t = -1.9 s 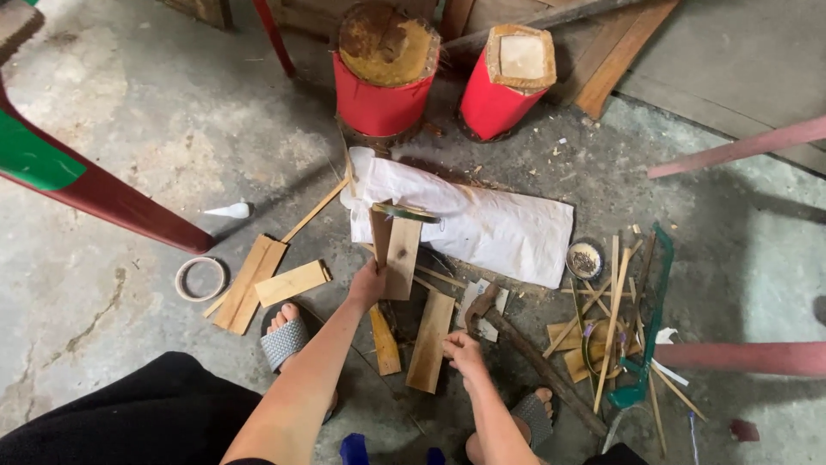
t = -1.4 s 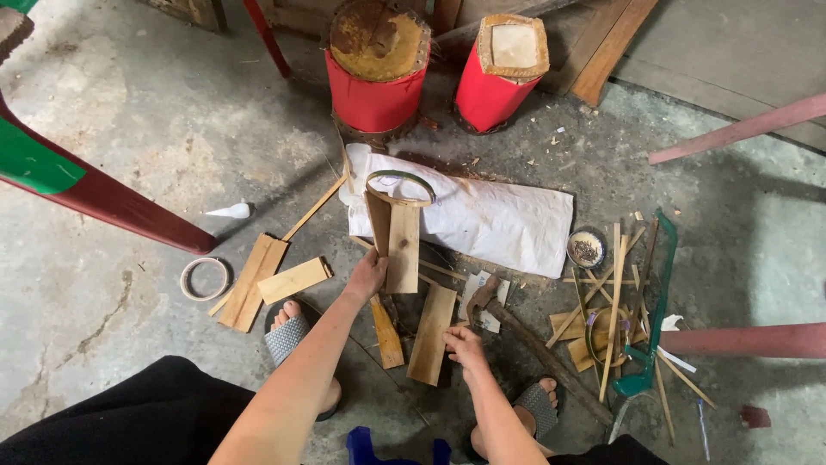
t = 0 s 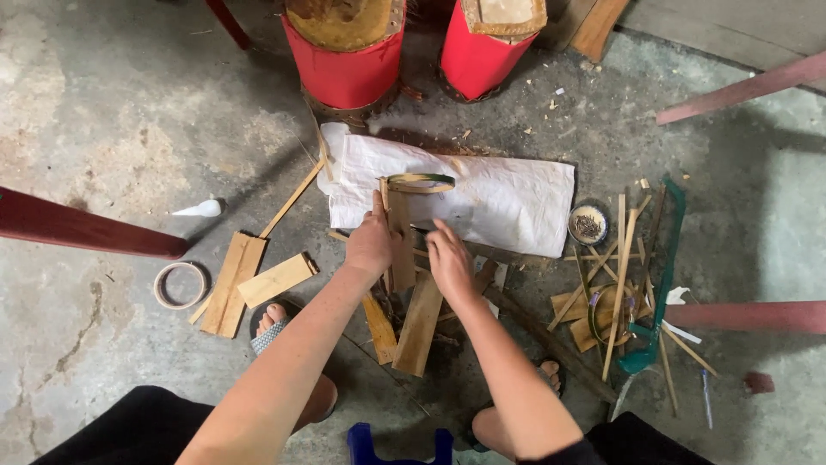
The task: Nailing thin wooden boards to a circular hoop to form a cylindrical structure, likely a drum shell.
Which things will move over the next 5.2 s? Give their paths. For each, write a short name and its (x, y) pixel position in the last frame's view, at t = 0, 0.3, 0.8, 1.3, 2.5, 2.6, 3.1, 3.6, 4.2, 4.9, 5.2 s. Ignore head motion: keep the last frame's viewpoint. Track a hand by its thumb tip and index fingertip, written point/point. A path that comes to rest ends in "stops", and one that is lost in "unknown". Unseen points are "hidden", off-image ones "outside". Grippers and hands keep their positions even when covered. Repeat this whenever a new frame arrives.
left hand: (393, 237)/(374, 194) (394, 235)/(379, 193) (400, 242)/(387, 195) (407, 226)/(391, 171) (413, 199)/(414, 197) (415, 201)/(416, 199) (414, 196)/(415, 195) (414, 196)/(415, 194) (413, 198)/(415, 195) (416, 191)/(420, 190) (418, 188)/(420, 186)
right hand: (432, 244)/(429, 243) (428, 224)/(428, 221) (433, 224)/(423, 220) (430, 221)/(424, 219) (423, 201)/(421, 196) (425, 202)/(422, 200) (417, 188)/(417, 185) (420, 181)/(418, 185) (421, 184)/(420, 194) (421, 189)/(421, 193) (423, 196)/(425, 184)

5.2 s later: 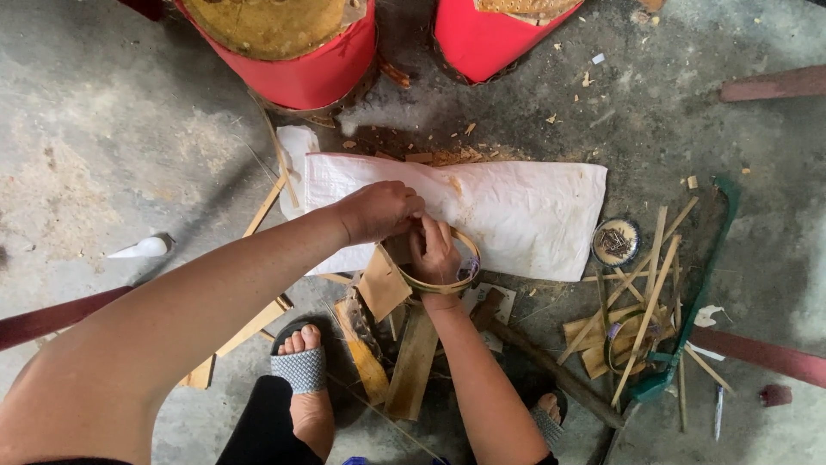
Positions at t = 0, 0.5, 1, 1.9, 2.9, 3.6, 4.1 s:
right hand: (415, 229)/(417, 215) (423, 235)/(427, 207) (432, 290)/(436, 296) (449, 216)/(446, 215) (459, 219)/(452, 214) (462, 250)/(471, 226) (496, 334)/(506, 318)

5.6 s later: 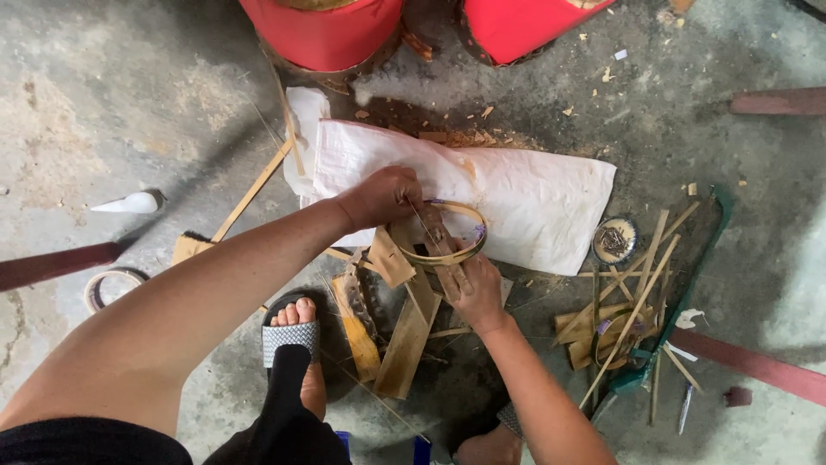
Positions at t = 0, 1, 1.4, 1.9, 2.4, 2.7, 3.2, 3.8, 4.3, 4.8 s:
bamboo hoop with attached wooden boards: (410, 252) (409, 254) (412, 252) (411, 252) (417, 253) (417, 252) (421, 257) (420, 258) (424, 271) (388, 278)
rusty claw hammer: (462, 278) (454, 274) (455, 270) (459, 269) (475, 282) (505, 271) (531, 260) (528, 289) stops
left hand: (423, 210)/(419, 211) (425, 213)/(418, 211) (424, 211)/(416, 207) (423, 211)/(417, 207) (413, 211)/(419, 197) (415, 206)/(418, 199) (372, 267)/(376, 203) (425, 288)/(371, 218) (421, 303)/(404, 221) (351, 204)/(399, 210)
right hand: (430, 263)/(443, 237) (430, 257)/(430, 240) (435, 255)/(437, 233) (444, 266)/(450, 247) (455, 281)/(471, 266) (490, 268)/(502, 252) (512, 244)/(541, 235) (461, 232)/(480, 181) (480, 237)/(479, 221) (455, 236)/(457, 215)

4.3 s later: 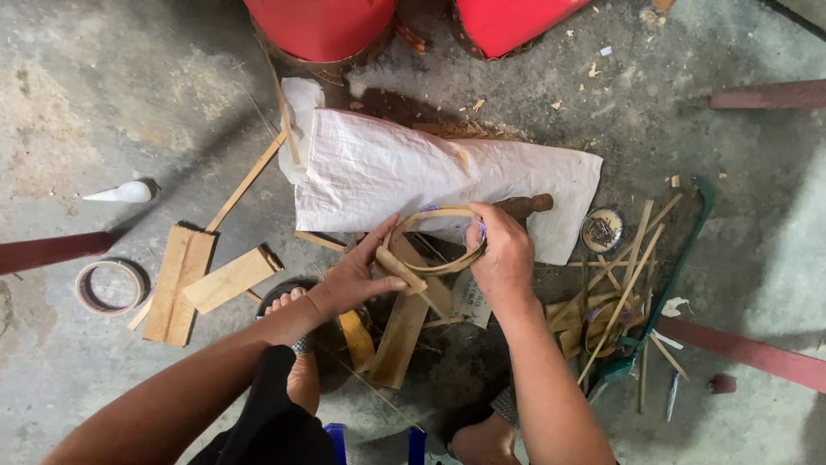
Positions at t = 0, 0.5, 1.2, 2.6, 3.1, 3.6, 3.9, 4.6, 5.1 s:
bamboo hoop with attached wooden boards: (416, 258) (381, 264) (388, 242) (384, 228) (378, 228) (390, 232) (393, 231) (392, 220) (389, 218)
thin wooden board: (399, 336) (399, 336) (399, 336) (413, 319) (422, 247) (417, 244) stops
left hand: (414, 291)/(396, 211) (344, 192)/(391, 200) (340, 185)/(389, 202) (341, 186)/(376, 202) (342, 188)/(346, 197) (378, 197)/(368, 186) (382, 194)/(372, 182) (400, 221)/(377, 167) (382, 228)/(370, 157)
right hand: (470, 226)/(469, 210) (446, 223)/(448, 202) (408, 257)/(408, 256) (434, 299)/(432, 300) (440, 217)/(459, 187) (428, 208)/(441, 187) (436, 188)/(443, 190) (428, 193)/(439, 200) (426, 198)/(447, 193)

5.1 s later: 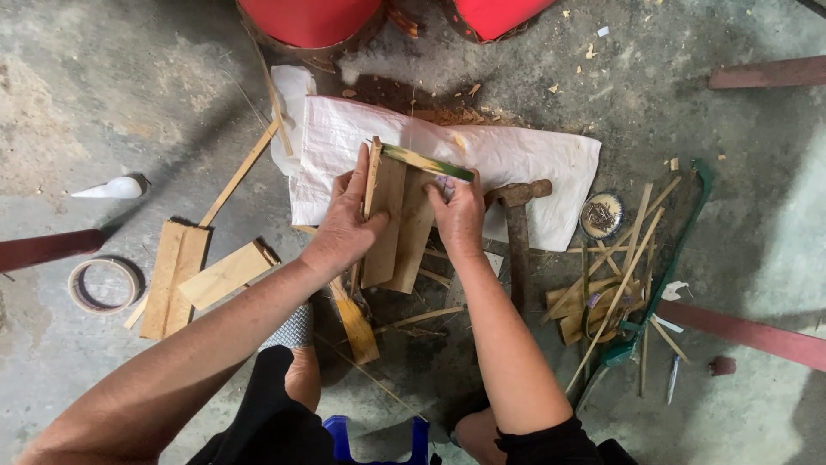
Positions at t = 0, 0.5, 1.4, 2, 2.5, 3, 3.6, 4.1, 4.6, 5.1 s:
thin wooden board: (412, 232) (411, 232) (404, 230) (404, 232) (405, 233) (407, 233) (424, 226) (428, 222) (428, 221) (437, 225)
left hand: (379, 217)/(364, 143) (359, 219)/(369, 152) (361, 228)/(369, 158) (371, 232)/(372, 148) (377, 231)/(376, 145) (382, 235)/(380, 149) (390, 243)/(380, 159) (395, 243)/(381, 160) stops
right hand: (423, 186)/(445, 180) (425, 190)/(443, 192) (422, 195)/(443, 165) (434, 172)/(442, 167) (436, 188)/(463, 156) (412, 254)/(417, 238) (437, 238)/(436, 226) (439, 237)/(448, 217) (441, 233)/(451, 214) (468, 198)/(501, 165)

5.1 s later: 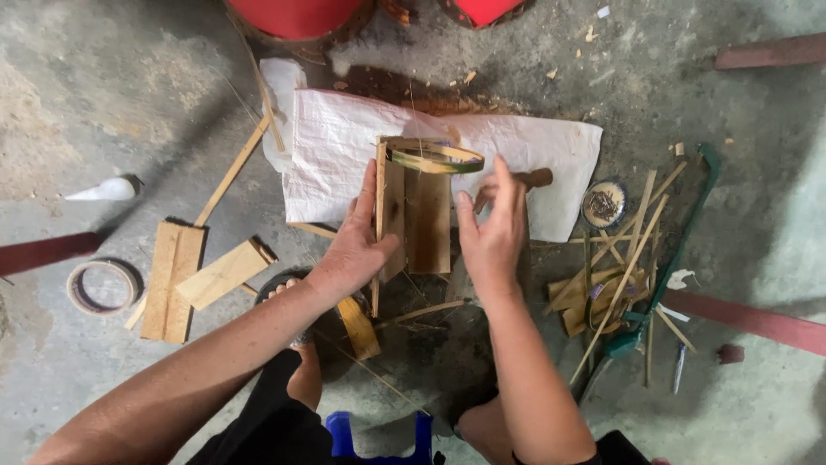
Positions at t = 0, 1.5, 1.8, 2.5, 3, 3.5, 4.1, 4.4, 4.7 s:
bamboo hoop with attached wooden boards: (394, 207) (398, 206) (399, 205) (395, 226) (396, 222) (395, 208) (389, 206) stops
rusty claw hammer: (524, 261) (524, 261) (524, 261) (524, 261) (524, 261) (523, 259) (502, 265) (476, 240) (470, 238)
left hand: (391, 245)/(375, 160) (417, 211)/(377, 136) (410, 206)/(376, 127) (438, 168)/(435, 137) (424, 158)/(426, 162) (432, 146)/(435, 166) (429, 141)/(427, 162) (426, 132)/(427, 154) (425, 128)/(425, 150)
right hand: (464, 193)/(498, 157) (459, 160)/(435, 140) (458, 159)/(434, 140) (461, 160)/(441, 138) (459, 168)/(451, 127) (504, 250)/(537, 216) (464, 254)/(493, 222) (455, 221)/(473, 195) (458, 234)/(472, 210)

